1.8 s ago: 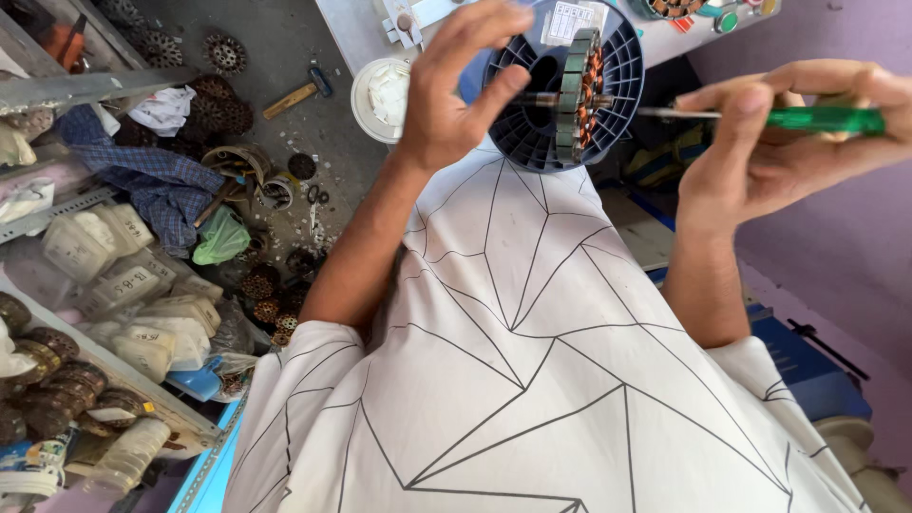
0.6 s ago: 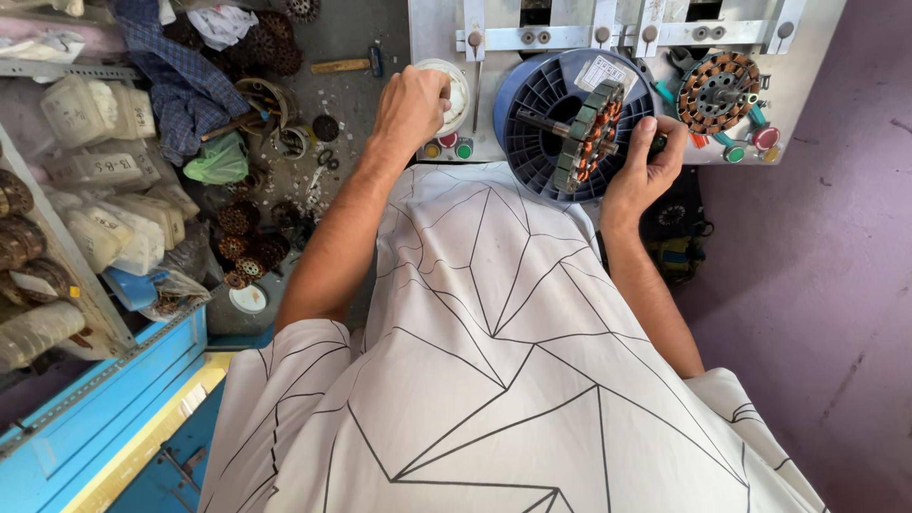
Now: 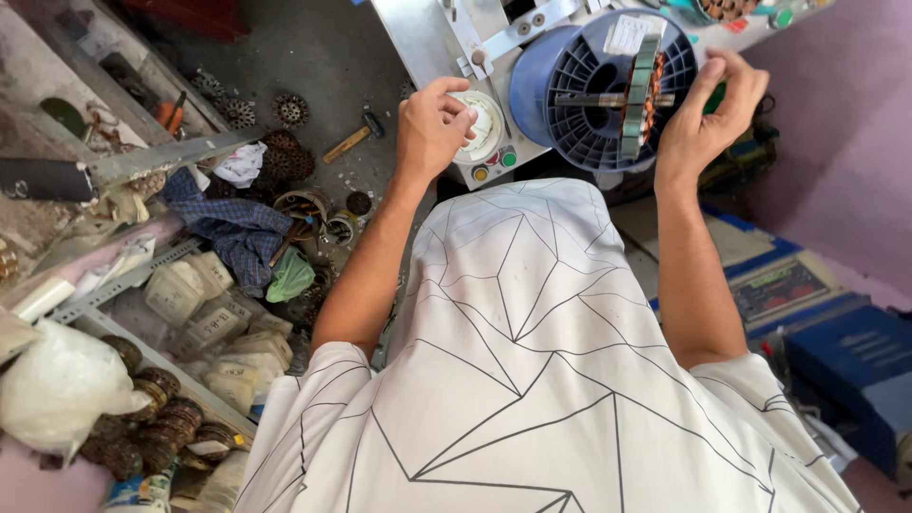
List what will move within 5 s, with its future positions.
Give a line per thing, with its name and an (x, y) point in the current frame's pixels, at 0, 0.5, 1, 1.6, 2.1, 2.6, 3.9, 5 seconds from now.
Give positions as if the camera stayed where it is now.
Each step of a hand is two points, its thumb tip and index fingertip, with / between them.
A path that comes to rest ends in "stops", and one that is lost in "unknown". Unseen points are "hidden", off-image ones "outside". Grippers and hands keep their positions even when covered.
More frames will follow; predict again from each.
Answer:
green-handled screwdriver: (714, 97) (673, 178) (707, 158) (676, 169) (700, 140) (682, 176) (707, 135) (682, 125)
small white insulation paper piece: hidden (609, 144) (643, 127) (634, 130) (639, 126) (631, 126) (666, 97) (652, 89)
left hand: (471, 112)/(467, 89) (602, 142)/(604, 134) (629, 135)/(635, 119) (621, 128)/(625, 123) (634, 147)/(637, 124) (624, 135)/(630, 117) (615, 104)/(664, 45) (632, 94)/(656, 66)
right hand: (718, 52)/(709, 46) (610, 150)/(626, 140) (647, 134)/(660, 118) (635, 134)/(650, 123) (643, 118)/(662, 106) (629, 135)/(645, 127) (661, 111)/(680, 90) (654, 107)/(660, 89)

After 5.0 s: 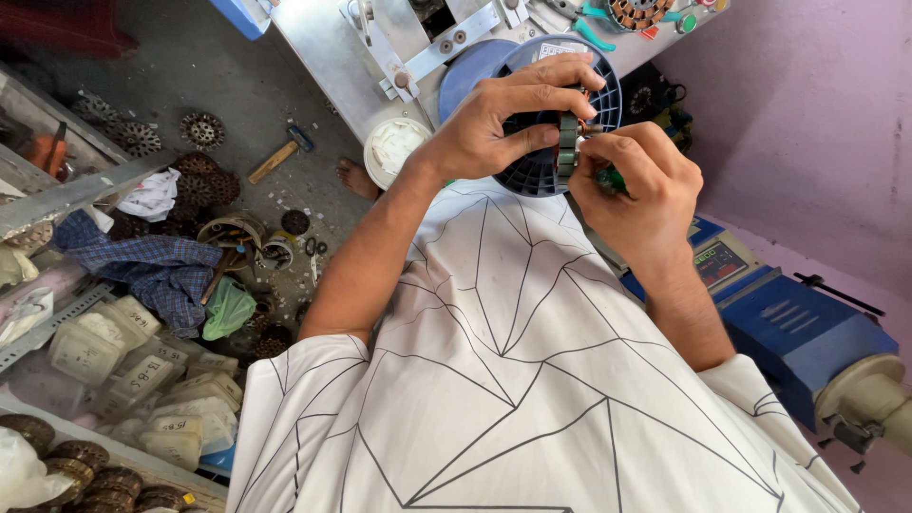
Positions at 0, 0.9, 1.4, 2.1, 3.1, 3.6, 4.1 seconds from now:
green-handled screwdriver: (613, 178) (626, 147) (648, 136) (656, 127) (659, 125) (646, 142) (696, 128)
copper-wound stator with shaft: (571, 137) (570, 141) (567, 144) (572, 144) (588, 148) (589, 151) (577, 142)
left hand: (563, 145)/(583, 119) (566, 148)/(589, 116) (563, 157)/(590, 113) (558, 171)/(594, 115) (573, 180)/(607, 114) (565, 156)/(606, 119) (591, 199)/(609, 98)
right hand: (585, 157)/(589, 144) (588, 151)/(595, 137) (588, 152)/(599, 143) (597, 152)/(612, 142) (598, 142)/(617, 126) (604, 158)/(623, 138) (720, 123)/(761, 95)

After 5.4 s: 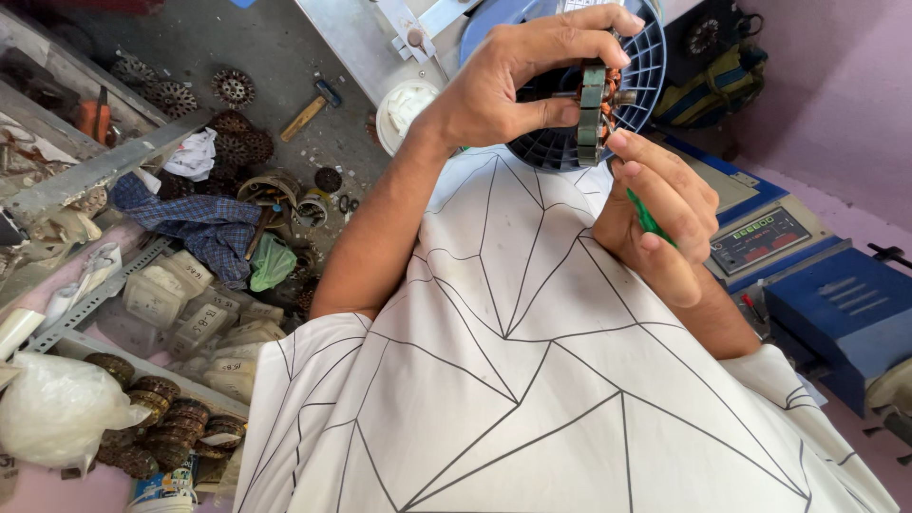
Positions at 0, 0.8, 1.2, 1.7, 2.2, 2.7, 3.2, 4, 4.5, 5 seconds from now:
green-handled screwdriver: (637, 204) (702, 74) (661, 123) (746, 134) (727, 143) hidden hidden hidden hidden (651, 216)
copper-wound stator with shaft: (596, 105) (582, 108) (597, 119) (621, 135) stops
left hand: (587, 124)/(614, 68) (585, 109)/(612, 70) (588, 110)/(616, 71) (428, 130)/(423, 120) (425, 125)/(426, 119) (434, 116)/(429, 110) (426, 105)/(427, 103) (443, 110)/(435, 112) (447, 120)/(424, 115) (565, 210)/(563, 203)
right hand: (611, 154)/(657, 217) (664, 69)/(767, 26) (643, 104)/(706, 103) (792, 72)/(807, 64) (727, 97)/(728, 96) (697, 131)/(678, 121) (640, 150)/(636, 142) (645, 146)/(641, 138) (645, 147)/(641, 144) (578, 188)/(594, 187)

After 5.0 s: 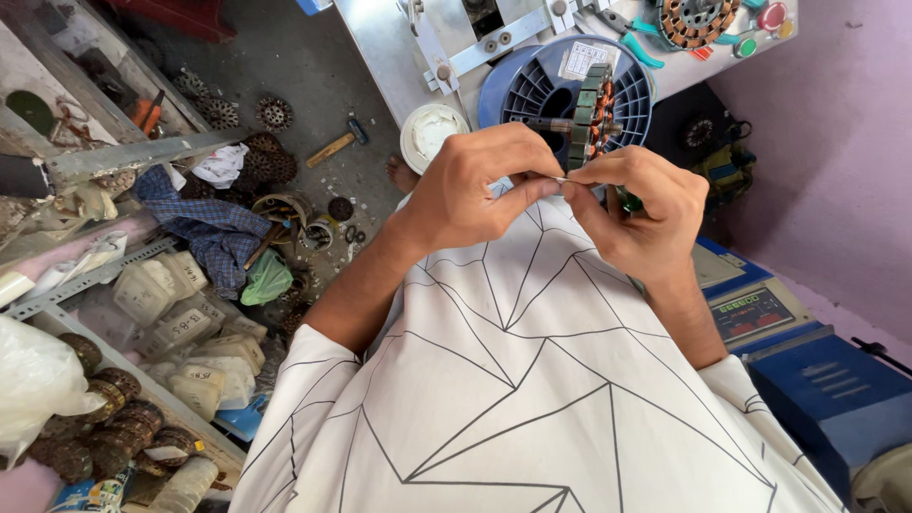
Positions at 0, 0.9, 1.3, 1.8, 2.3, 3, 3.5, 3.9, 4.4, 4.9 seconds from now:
green-handled screwdriver: (627, 202) (630, 210) (628, 209) (656, 186) (632, 207) (637, 214) (656, 189) (665, 173) (649, 175) (637, 161)
copper-wound stator with shaft: (591, 120) (591, 120) (591, 120) (591, 120) (591, 120) (591, 120) (591, 120) (608, 112) (601, 105) (596, 106)
small white insulation paper piece: (560, 180) (583, 174) (582, 176) (600, 172) (594, 172) (594, 178) (610, 170) (622, 132) (619, 127) (610, 121)
left hand: (555, 186)/(554, 177) (573, 174)/(580, 160) (574, 167)/(581, 162) (590, 183)/(600, 167) (585, 178)/(589, 165) (589, 183)/(590, 167) (600, 183)/(604, 166) (587, 131)/(635, 87) (596, 138)/(614, 103) (588, 122)/(611, 103)
right hand: (568, 177)/(581, 172) (592, 175)/(598, 165) (591, 171)/(601, 163) (609, 161)/(622, 153) (591, 175)/(606, 175) (601, 178)/(611, 171) (608, 184)/(622, 163) (627, 144)/(637, 131) (617, 135)/(629, 135) (618, 130)/(619, 125)

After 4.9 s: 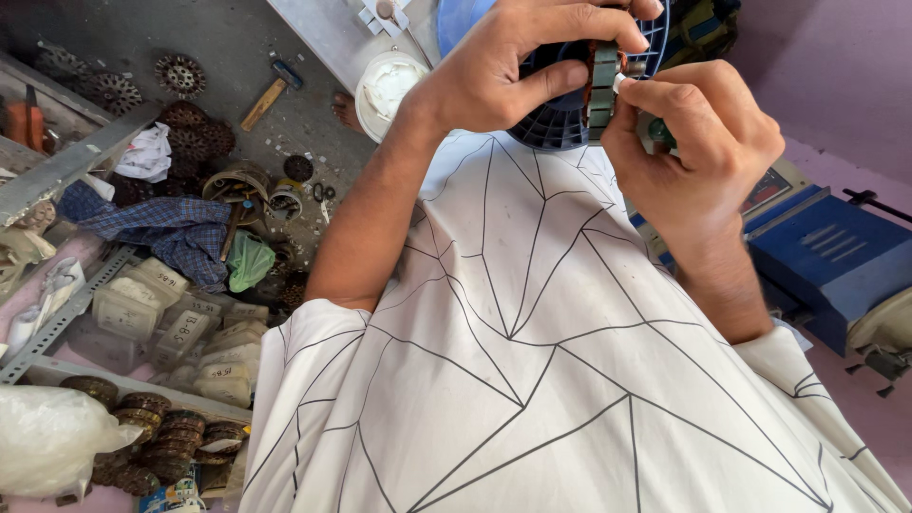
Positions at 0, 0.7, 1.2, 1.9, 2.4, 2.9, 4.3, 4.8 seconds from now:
green-handled screwdriver: (660, 134) (717, 81) (707, 55) (703, 88) (779, 56) (698, 151) (814, 85) (777, 43)
copper-wound stator with shaft: (604, 80) (598, 88) (594, 100) (605, 81) (608, 74) (636, 60) (633, 75) (629, 83)
left hand: (588, 82)/(619, 57) (587, 94)/(628, 48) (591, 115)/(632, 64) (605, 177)/outside (624, 143)/(650, 27) (608, 78)/(641, 13) (605, 79)/(651, 22) (616, 92)/(652, 40)
right hand: (630, 89)/(634, 92) (631, 97)/(642, 82) (624, 97)/(643, 73) (636, 103)/(667, 61) (767, 50)/outside (655, 117)/(775, 184) (738, 45)/outside (705, 45)/outside

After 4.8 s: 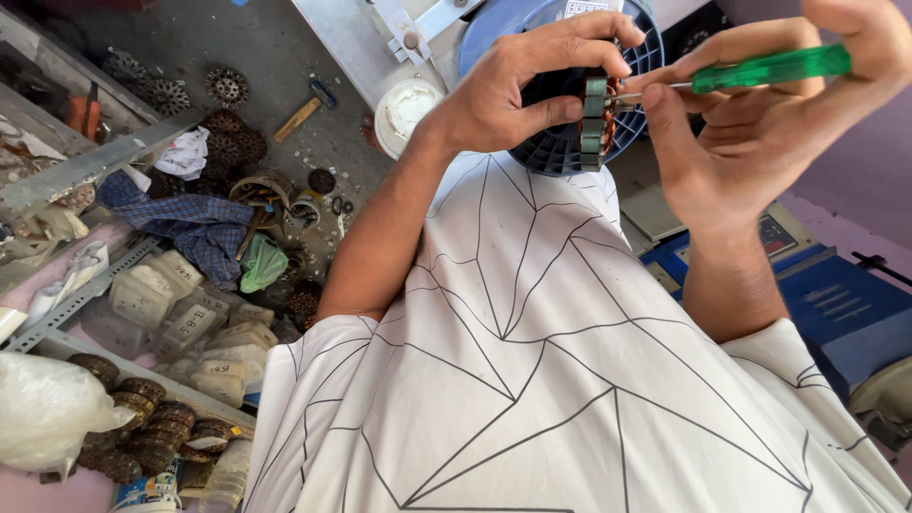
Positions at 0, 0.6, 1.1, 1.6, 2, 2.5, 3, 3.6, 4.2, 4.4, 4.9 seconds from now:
green-handled screwdriver: (710, 80) (661, 114) (800, 90) (782, 108) (767, 135) (655, 174) (631, 182) (639, 189) (647, 195) (646, 195) (646, 187)
copper-wound stator with shaft: (597, 108) (600, 113) (612, 88) stops
small white insulation paper piece: hidden hidden hidden hidden hidden (497, 133) (588, 145) (586, 157) stops
left hand: (591, 118)/(620, 76) (592, 118)/(619, 75) (392, 110)/(394, 96) (422, 104)/(422, 101) (419, 114)/(418, 111) (481, 130)/(482, 126) (579, 143)/(572, 138) (569, 150)/(582, 139) (585, 169)/(580, 155) (581, 155)/(583, 134) (575, 153)/(579, 145)
right hand: (660, 81)/(808, 33) (626, 97)/(692, 77) (767, 63)/(825, 57) (737, 94)/(883, 65) (789, 99)/(872, 49) (580, 155)/(592, 134) (592, 135)/(604, 144) (578, 158)/(597, 144) (596, 155)/(607, 157) (595, 144)/(606, 148) (595, 148)/(606, 144)

